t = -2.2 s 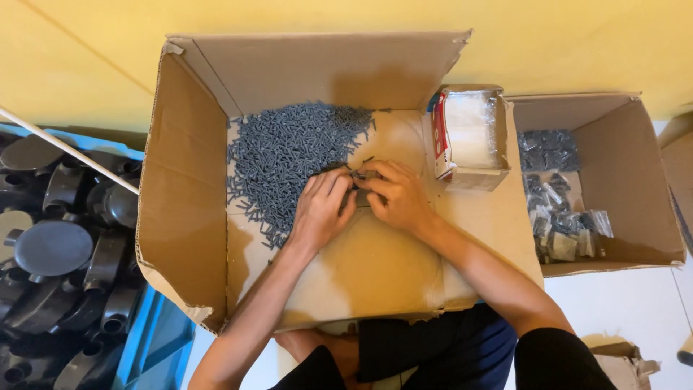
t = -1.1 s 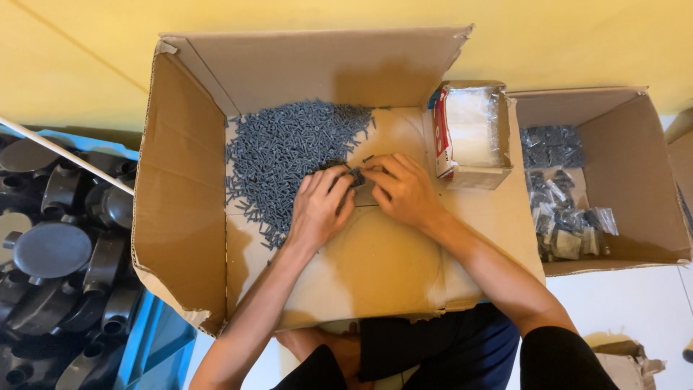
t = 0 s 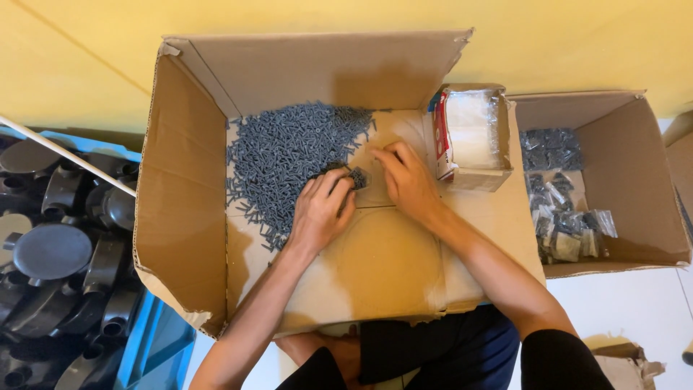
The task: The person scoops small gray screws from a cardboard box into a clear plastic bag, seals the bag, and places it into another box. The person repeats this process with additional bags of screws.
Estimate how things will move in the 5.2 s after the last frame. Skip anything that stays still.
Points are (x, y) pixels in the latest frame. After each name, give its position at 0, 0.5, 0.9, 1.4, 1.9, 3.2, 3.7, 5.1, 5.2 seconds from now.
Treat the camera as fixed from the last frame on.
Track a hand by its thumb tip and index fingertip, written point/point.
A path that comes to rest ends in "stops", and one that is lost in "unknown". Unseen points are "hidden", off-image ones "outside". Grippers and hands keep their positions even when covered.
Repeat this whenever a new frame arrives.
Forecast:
right hand: (386, 162)/(374, 156) (367, 176)/(364, 174) (367, 173)/(369, 176) (366, 174)/(372, 179) (367, 173)/(369, 180) (363, 181)/(368, 181) (361, 187)/(366, 188) (364, 183)/(362, 174) (365, 182)/(365, 174)

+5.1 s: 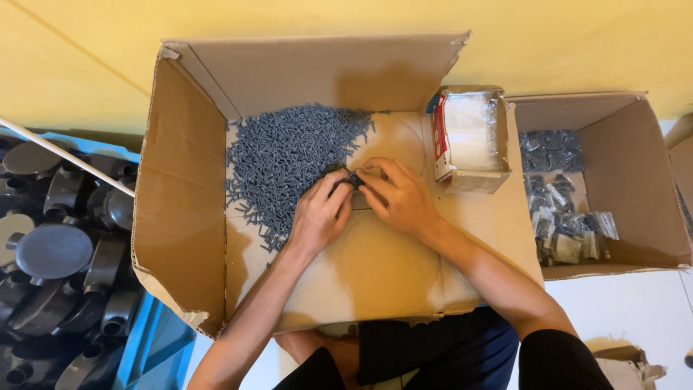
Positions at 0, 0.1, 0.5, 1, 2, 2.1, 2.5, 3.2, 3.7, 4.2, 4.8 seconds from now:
right hand: (361, 184)/(359, 175) (363, 183)/(362, 175) (365, 183)/(364, 177) (362, 184)/(358, 176) (367, 186)/(362, 177) (368, 186)/(360, 176) (368, 185)/(362, 179) (370, 183)/(364, 178) (370, 186)/(363, 180) (379, 157)/(361, 139) (373, 158)/(369, 145)

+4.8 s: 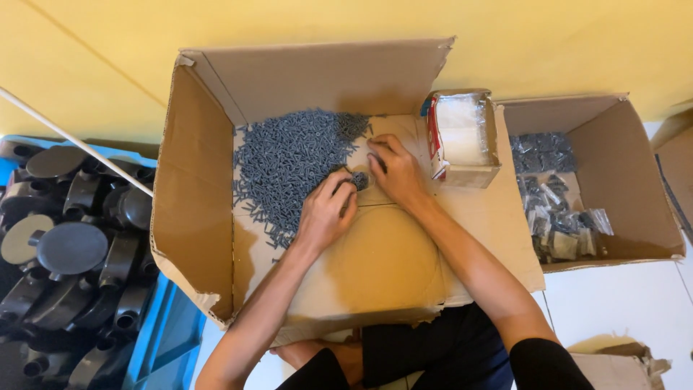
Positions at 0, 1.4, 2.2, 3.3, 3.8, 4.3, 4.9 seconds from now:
right hand: (371, 157)/(367, 146) (360, 179)/(357, 176) (357, 179)/(354, 179) (356, 180)/(355, 180) (358, 176)/(359, 176) (356, 176)/(357, 177) (373, 163)/(369, 161)

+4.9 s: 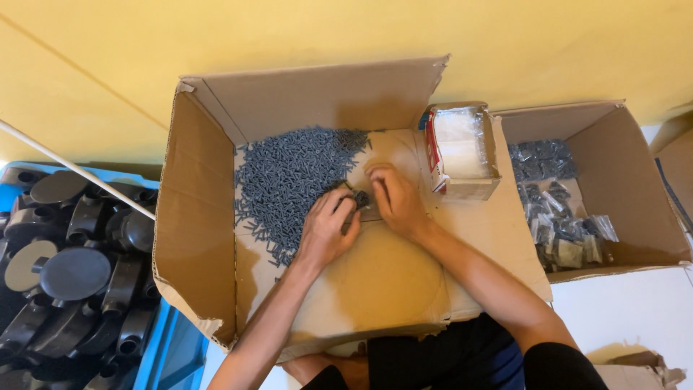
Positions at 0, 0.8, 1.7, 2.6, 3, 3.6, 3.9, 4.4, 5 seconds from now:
right hand: (374, 180)/(370, 178) (371, 188)/(349, 180) (369, 179)/(364, 179) (360, 195)/(357, 195) (358, 198)/(356, 198) (359, 201)/(353, 196) (357, 198)/(355, 197) (354, 204)/(352, 204) (365, 177)/(358, 169)

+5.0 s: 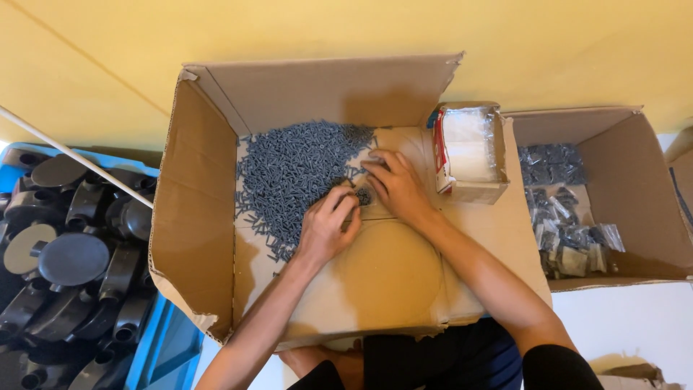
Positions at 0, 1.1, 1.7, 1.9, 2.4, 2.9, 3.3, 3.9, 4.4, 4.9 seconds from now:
left hand: (356, 209)/(355, 207) (362, 218)/(364, 190) (365, 220)/(363, 191) (362, 217)/(359, 190) (359, 214)/(352, 187) (359, 216)/(356, 188) stops
right hand: (369, 175)/(363, 166) (372, 181)/(373, 176) (374, 183)/(380, 180) (374, 182)/(381, 180) (379, 184)/(370, 184) (363, 199)/(361, 199) stops

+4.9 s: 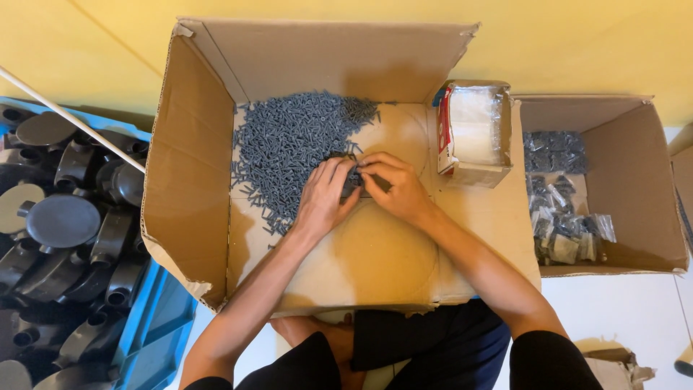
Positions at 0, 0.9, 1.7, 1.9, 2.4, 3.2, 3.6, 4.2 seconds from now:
clear plastic bag of gray screws: (353, 177) (353, 177) (404, 260) (378, 220) (367, 158) (372, 216) (374, 211) (363, 210)
left hand: (358, 190)/(356, 166) (351, 190)/(346, 166) (392, 274)/(389, 250) (362, 235)/(354, 213) (346, 193)/(338, 175) (368, 211)/(372, 210) (369, 217)/(374, 214) (325, 226)/(333, 206)
right hand: (361, 172)/(358, 172) (368, 175)/(358, 168) (378, 282)/(394, 229) (369, 220)/(380, 194) (353, 157)/(367, 142) (349, 218)/(356, 203) (350, 217)/(353, 182) (349, 225)/(348, 197)

